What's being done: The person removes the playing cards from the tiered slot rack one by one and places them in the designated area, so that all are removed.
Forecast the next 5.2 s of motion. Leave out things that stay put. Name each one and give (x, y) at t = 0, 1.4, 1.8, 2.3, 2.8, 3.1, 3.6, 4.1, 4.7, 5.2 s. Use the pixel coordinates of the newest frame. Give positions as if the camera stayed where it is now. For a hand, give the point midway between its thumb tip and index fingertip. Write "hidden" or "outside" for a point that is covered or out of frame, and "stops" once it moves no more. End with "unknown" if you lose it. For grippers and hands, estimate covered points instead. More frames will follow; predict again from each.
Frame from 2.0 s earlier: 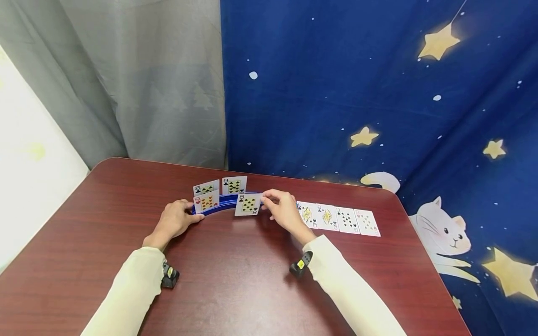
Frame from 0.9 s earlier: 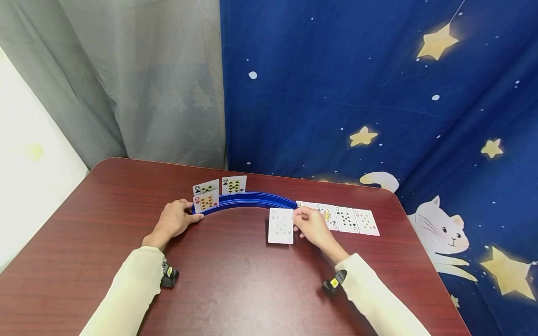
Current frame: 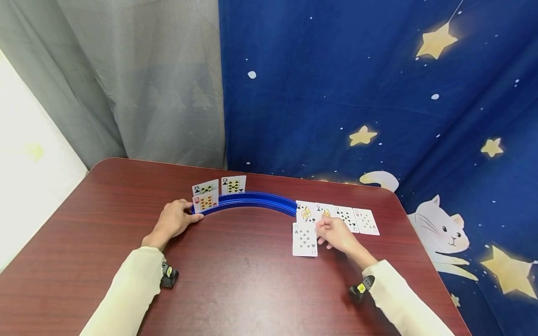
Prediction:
nine of clubs playing card: (233, 186) (233, 186) (233, 186) (233, 186) (233, 186) (233, 186) (233, 186) (234, 188) (246, 191) (263, 200)
right hand: (311, 232) (309, 223) (295, 215) (277, 206) (256, 197) (247, 192) (237, 187) (239, 188) (251, 191) (268, 202)

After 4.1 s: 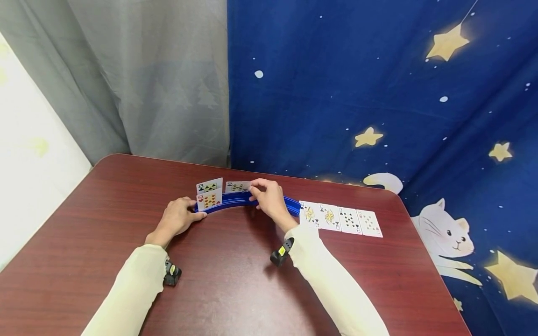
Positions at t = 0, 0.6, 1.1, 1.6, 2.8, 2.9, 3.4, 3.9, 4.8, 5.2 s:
nine of clubs playing card: (238, 188) (250, 190) (267, 200) (280, 207) (318, 225) (320, 227) (331, 238) (335, 243) stops
right hand: (243, 187) (255, 191) (272, 202) (286, 208) (325, 223) (327, 225) (336, 233) (339, 238) (339, 239) (337, 233)

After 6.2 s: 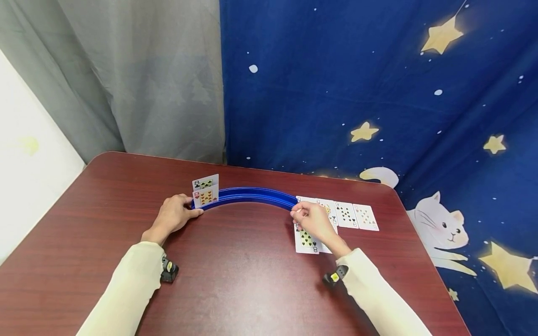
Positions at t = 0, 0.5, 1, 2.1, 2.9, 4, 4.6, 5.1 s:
nine of hearts playing card: (206, 197) (206, 197) (206, 197) (206, 197) (209, 200) (262, 210) (296, 221) (320, 227)
right hand: (287, 215) (265, 212) (242, 206) (210, 195) (215, 196) (268, 201) (302, 213) (326, 218)

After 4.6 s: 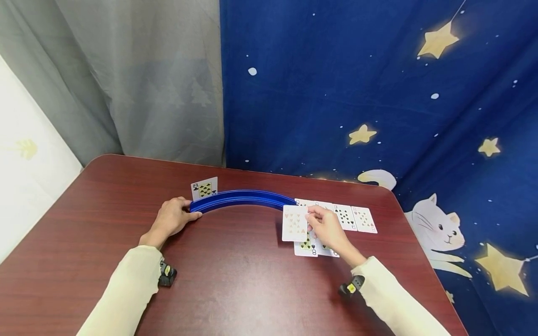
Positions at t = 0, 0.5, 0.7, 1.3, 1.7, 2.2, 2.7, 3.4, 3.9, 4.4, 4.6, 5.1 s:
nine of hearts playing card: (295, 223) (319, 229) (329, 235) (346, 239) (352, 242) stops
right hand: (301, 215) (325, 221) (335, 223) (352, 229) (357, 232) (354, 236) (354, 237) (334, 217) (294, 204) (269, 200) (257, 198) (231, 195)

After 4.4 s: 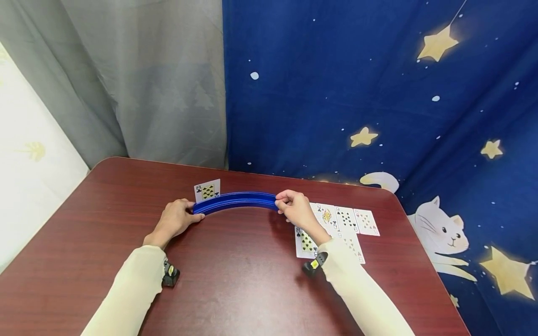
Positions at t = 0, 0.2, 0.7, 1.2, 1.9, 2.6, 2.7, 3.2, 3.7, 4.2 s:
eight of clubs playing card: (208, 190) (208, 190) (208, 190) (208, 190) (205, 191) (212, 195) (216, 196) (235, 203) (258, 209) (278, 214)
right hand: (271, 201) (260, 200) (234, 197) (216, 192) (210, 192) (218, 195) (221, 196) (240, 204) (263, 208) (283, 211)

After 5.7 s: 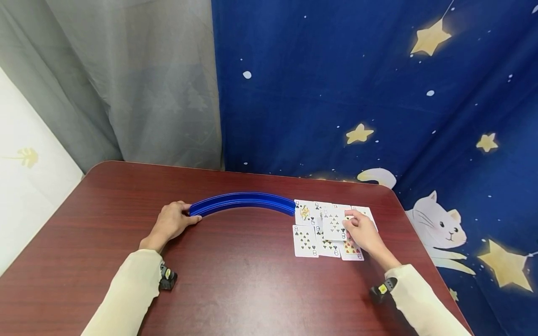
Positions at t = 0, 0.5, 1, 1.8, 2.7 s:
eight of clubs playing card: (335, 225) (347, 229) (361, 237) (373, 246) (371, 247)
right hand: (339, 219) (354, 223) (367, 232) (377, 247) (377, 248)

